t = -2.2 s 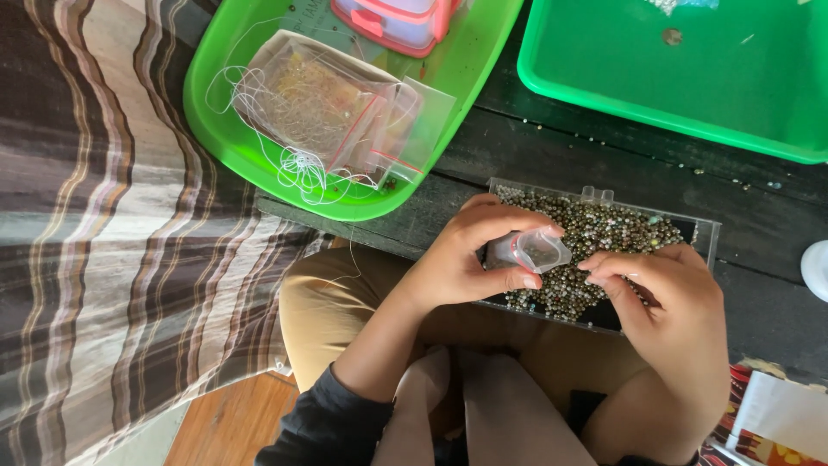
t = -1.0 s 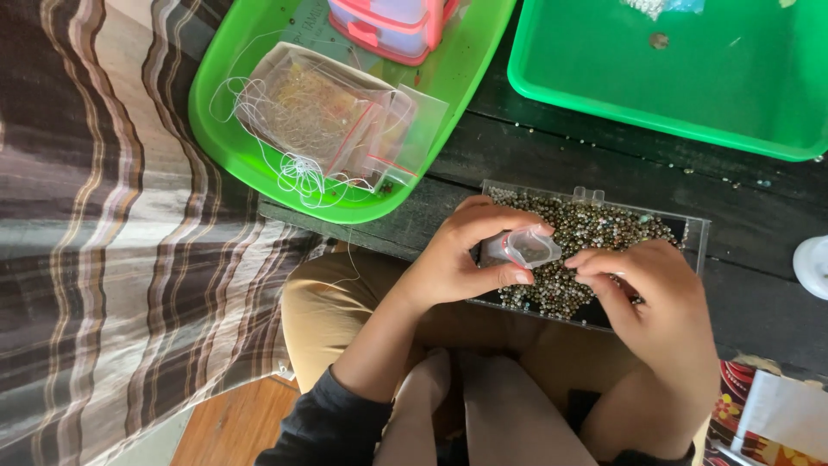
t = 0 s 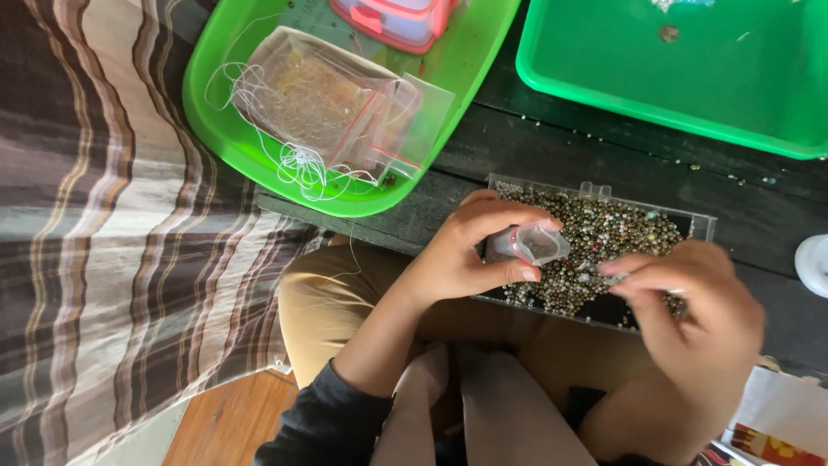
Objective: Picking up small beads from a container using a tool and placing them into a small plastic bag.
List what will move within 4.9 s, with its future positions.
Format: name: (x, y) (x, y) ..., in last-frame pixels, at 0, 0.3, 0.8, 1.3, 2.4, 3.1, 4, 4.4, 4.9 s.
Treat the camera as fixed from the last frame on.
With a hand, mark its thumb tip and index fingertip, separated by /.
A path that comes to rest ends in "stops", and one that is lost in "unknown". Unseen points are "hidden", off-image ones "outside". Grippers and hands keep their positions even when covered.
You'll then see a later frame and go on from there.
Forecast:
metal tweezers: (624, 278) (615, 284) (602, 293) hidden (685, 278) (607, 294) (679, 282) (669, 283) (658, 285)
right hand: (630, 269)/(620, 291) (582, 304)/(569, 312) (593, 299)/(574, 300) (598, 280)/(580, 279) (690, 274)/(706, 280) (598, 302)/(595, 295) (649, 274)/(680, 282) (616, 304)/(601, 310) (608, 309)/(594, 308)

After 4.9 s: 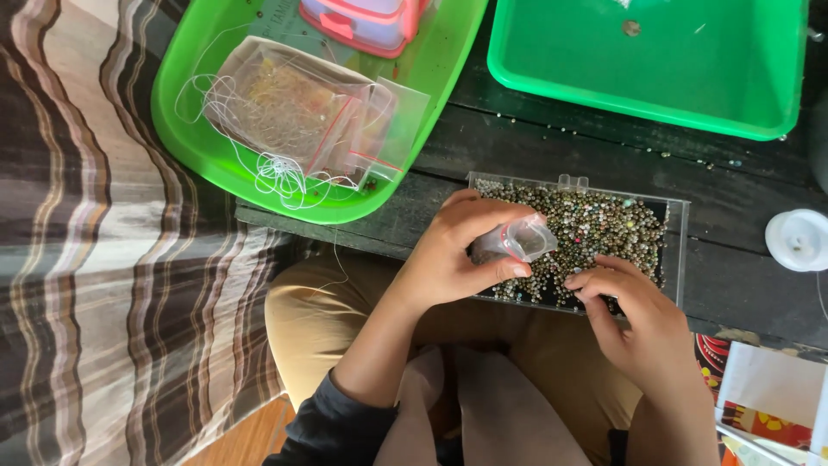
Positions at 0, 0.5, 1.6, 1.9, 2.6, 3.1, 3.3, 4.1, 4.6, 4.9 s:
metal tweezers: (638, 266) (627, 269) (610, 277) (653, 276) (658, 272) (663, 267) (643, 275) (656, 267) (666, 260) (647, 264)
right hand: (592, 295)/(580, 295) (626, 268)/(632, 281) (616, 272)/(617, 288) (630, 269)/(630, 280) (590, 296)/(577, 293) (654, 259)/(666, 276) (632, 274)/(626, 284) (605, 285)/(591, 289) (651, 248)/(652, 261) (592, 268)/(587, 274)

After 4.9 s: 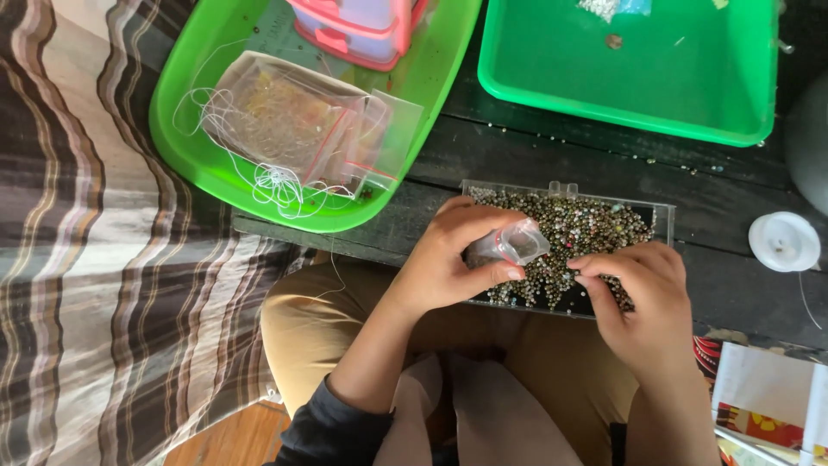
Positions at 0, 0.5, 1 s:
metal tweezers: (639, 266) (613, 272) (714, 269)
right hand: (587, 272)/(582, 278) (607, 257)/(600, 280) (700, 267)/(697, 261)

